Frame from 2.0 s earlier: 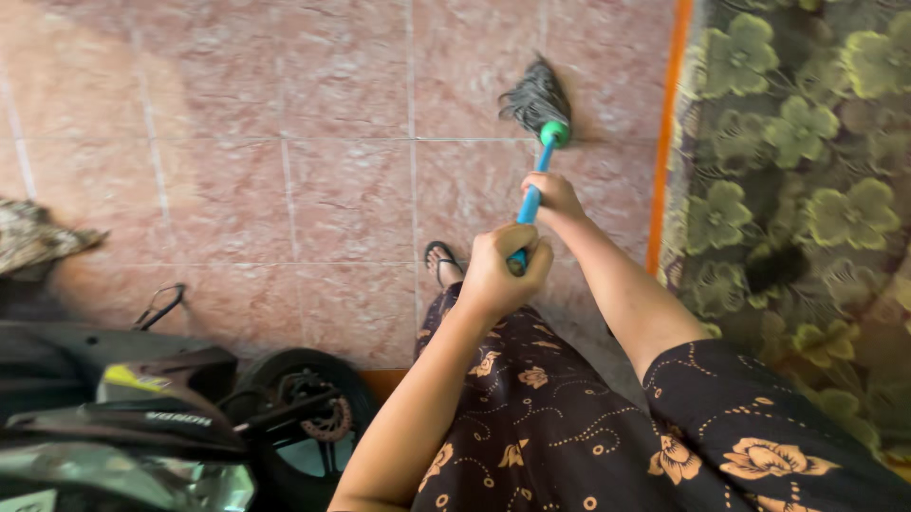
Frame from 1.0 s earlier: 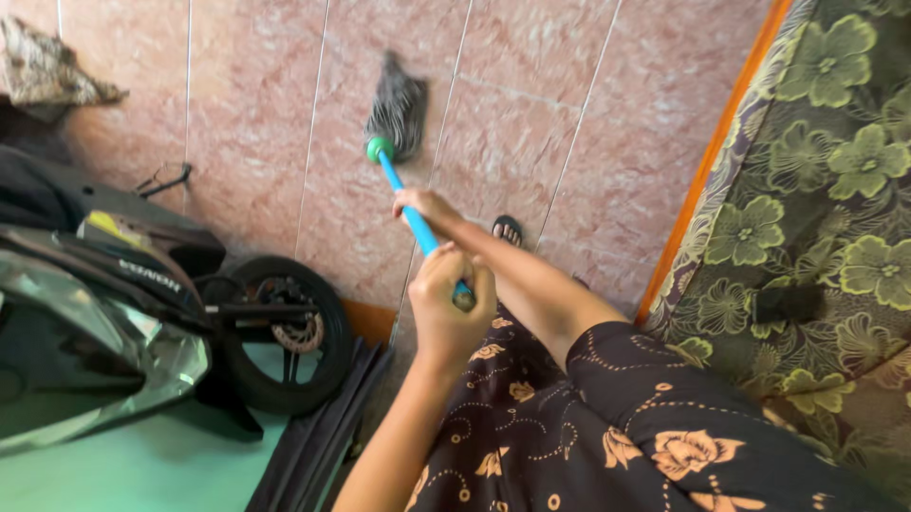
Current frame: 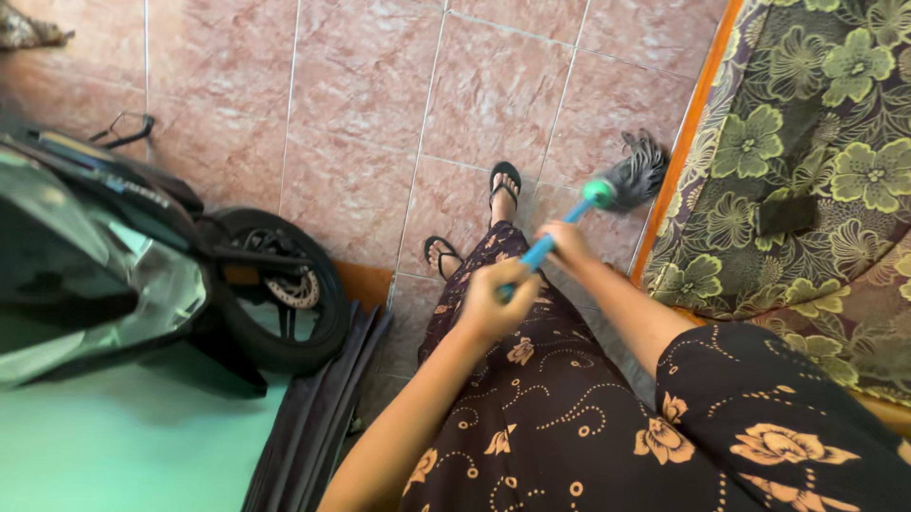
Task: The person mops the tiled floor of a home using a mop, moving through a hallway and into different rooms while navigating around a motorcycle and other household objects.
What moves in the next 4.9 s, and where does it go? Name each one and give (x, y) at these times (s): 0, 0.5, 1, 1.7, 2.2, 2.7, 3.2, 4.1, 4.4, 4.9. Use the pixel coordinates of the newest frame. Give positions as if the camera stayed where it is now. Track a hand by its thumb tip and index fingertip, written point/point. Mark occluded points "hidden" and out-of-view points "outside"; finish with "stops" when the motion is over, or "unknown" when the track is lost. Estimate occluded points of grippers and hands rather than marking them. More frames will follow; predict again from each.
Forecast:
blue-handled string mop: (576, 212) (338, 249) (485, 296) (575, 385) (428, 403) (398, 429) (590, 456) (628, 498) outside outside
left hand: (532, 280)/(528, 289) (411, 353)/(401, 385) (456, 401)/(451, 430) (590, 499)/(572, 489) outside outside outside outside outside outside
right hand: (544, 247)/(541, 239) (364, 282)/(355, 282) (449, 309)/(449, 309) (552, 371)/(554, 367) (428, 400)/(424, 395) (403, 414)/(401, 413) (547, 429)/(544, 426) (588, 465)/(587, 459) outside/(502, 510) outside

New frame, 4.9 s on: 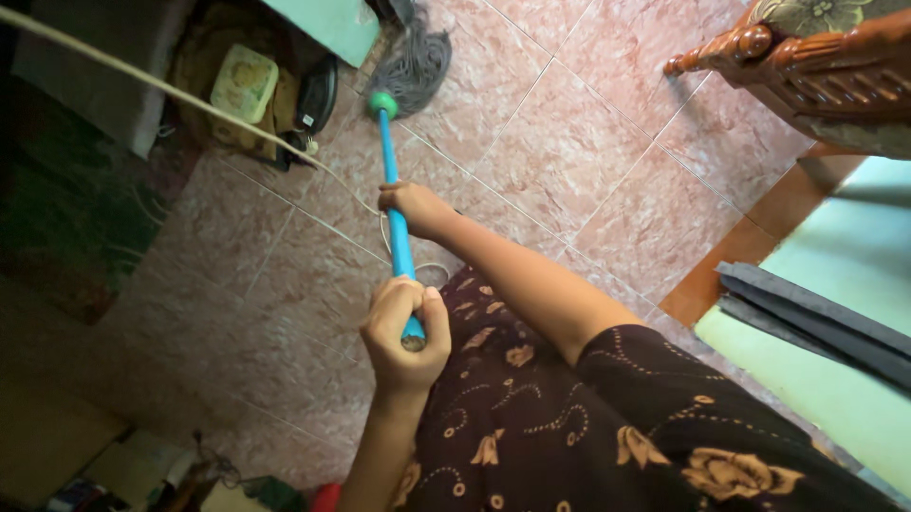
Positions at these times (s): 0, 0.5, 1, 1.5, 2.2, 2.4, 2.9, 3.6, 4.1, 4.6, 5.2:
blue-handled string mop: (389, 152) (589, 274) (700, 369) (580, 351) (402, 321) (370, 416) outside outside outside (90, 507) (176, 404)
left hand: (427, 288)/(421, 310) (558, 354)/(550, 379) (680, 397)/(670, 396) (546, 462)/(542, 470) (487, 465)/(474, 480) outside outside outside outside outside outside
right hand: (395, 214)/(383, 210) (531, 284)/(528, 279) (647, 357)/(651, 346) (555, 341)/(551, 328) (440, 304)/(435, 293) (399, 359)/(414, 353) outside outside (237, 453)/(242, 457) (165, 460)/(174, 464) (240, 397)/(243, 398)

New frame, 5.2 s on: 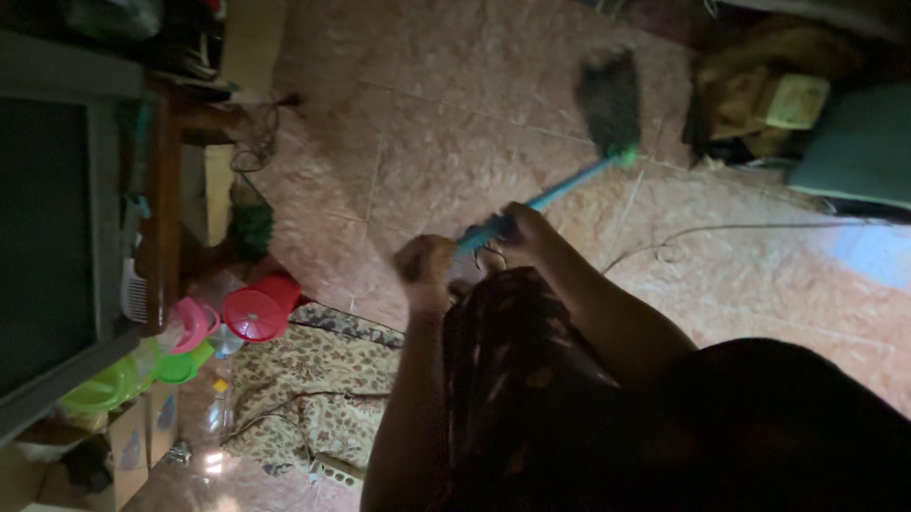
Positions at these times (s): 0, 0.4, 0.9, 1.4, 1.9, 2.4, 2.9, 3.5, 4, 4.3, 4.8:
blue-handled string mop: (565, 186) (561, 247) (313, 320) (355, 333) (547, 365) (610, 378) (450, 438) (412, 467) (570, 503) (632, 484) outside
left hand: (440, 240)/(445, 252) (488, 312)/(484, 317) (322, 484)/(335, 482) (323, 501)/(346, 499) (484, 460)/(490, 469) (573, 459)/(577, 470) outside outside outside outside outside
right hand: (503, 210)/(499, 212) (527, 243)/(534, 254) (336, 327)/(349, 334) (345, 335)/(352, 339) (500, 337)/(507, 343) (562, 346)/(563, 350) (450, 403)/(460, 402) (428, 430)/(436, 427) (535, 456)/(543, 458) (595, 423)/(594, 430) outside

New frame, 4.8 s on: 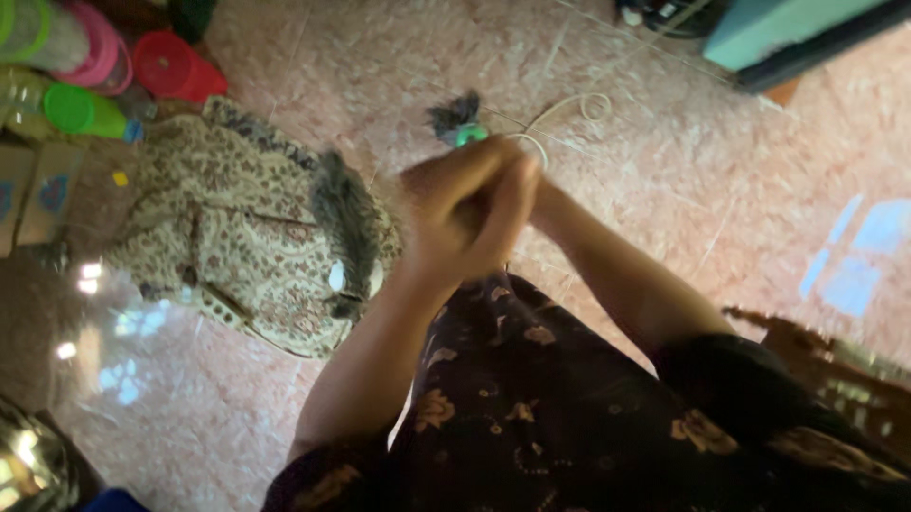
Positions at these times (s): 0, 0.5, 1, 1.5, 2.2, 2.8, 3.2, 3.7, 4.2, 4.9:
blue-handled string mop: (468, 137) (446, 295) (441, 352) (550, 448) (490, 462) (299, 493) outside outside outside outside
left hand: (524, 168)/(524, 178) (439, 355)/(416, 379) (431, 465)/(410, 474) outside outside outside outside outside outside outside
right hand: (453, 168)/(448, 182) (425, 318)/(419, 307) (417, 364)/(422, 363) (525, 417)/(523, 410) (458, 439)/(458, 436) (297, 484)/(301, 478) outside outside outside outside

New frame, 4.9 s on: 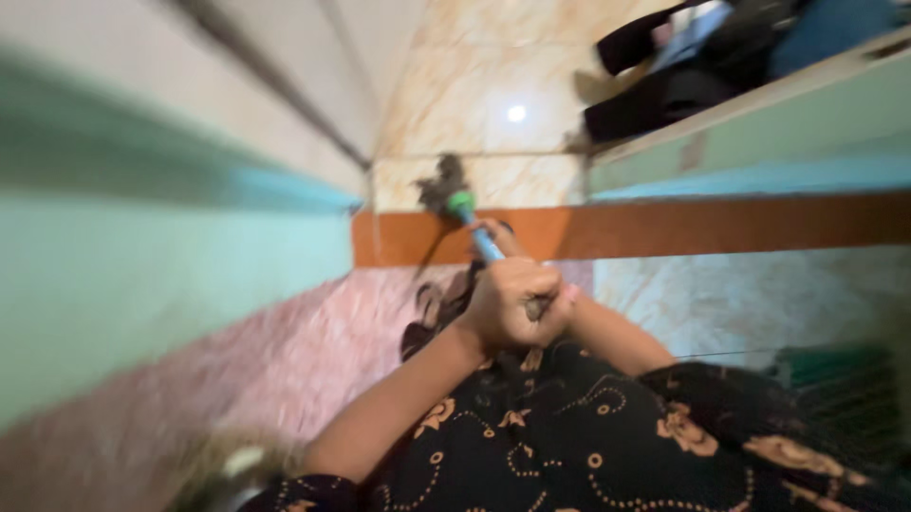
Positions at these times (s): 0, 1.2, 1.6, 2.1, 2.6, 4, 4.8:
blue-handled string mop: (473, 225) outside outside outside outside outside outside
left hand: (571, 291)/(544, 305) outside outside outside outside outside outside
right hand: (482, 225)/(475, 231) outside outside outside outside outside outside

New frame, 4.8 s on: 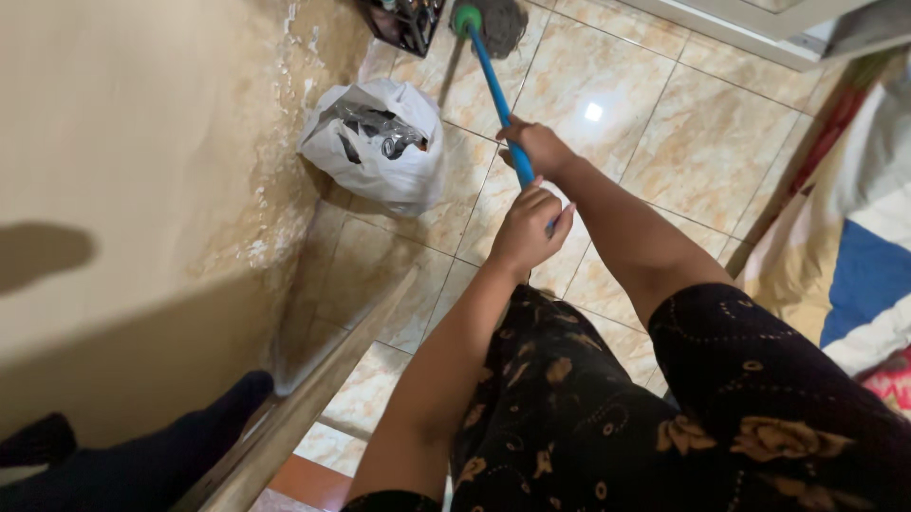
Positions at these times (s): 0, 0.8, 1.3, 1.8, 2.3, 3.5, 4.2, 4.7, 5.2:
blue-handled string mop: (495, 92) (516, 329) (538, 331) (652, 161) (651, 241) (732, 285) (835, 303) (652, 486) (596, 464)
left hand: (571, 205)/(551, 222) (523, 491)/(497, 503) (532, 503)/(510, 507) (647, 284)/(625, 284) (645, 388)/(621, 388) (693, 401)/(683, 402) (806, 316)/(769, 324) (637, 465)/(627, 463) (534, 481)/(518, 485)
right hand: (501, 157)/(498, 142) (493, 364)/(499, 354) (510, 376)/(513, 363) (608, 203)/(608, 195) (597, 277)/(599, 268) (637, 293)/(638, 282) (731, 258)/(733, 268) (602, 422)/(612, 422) (539, 399)/(538, 407)

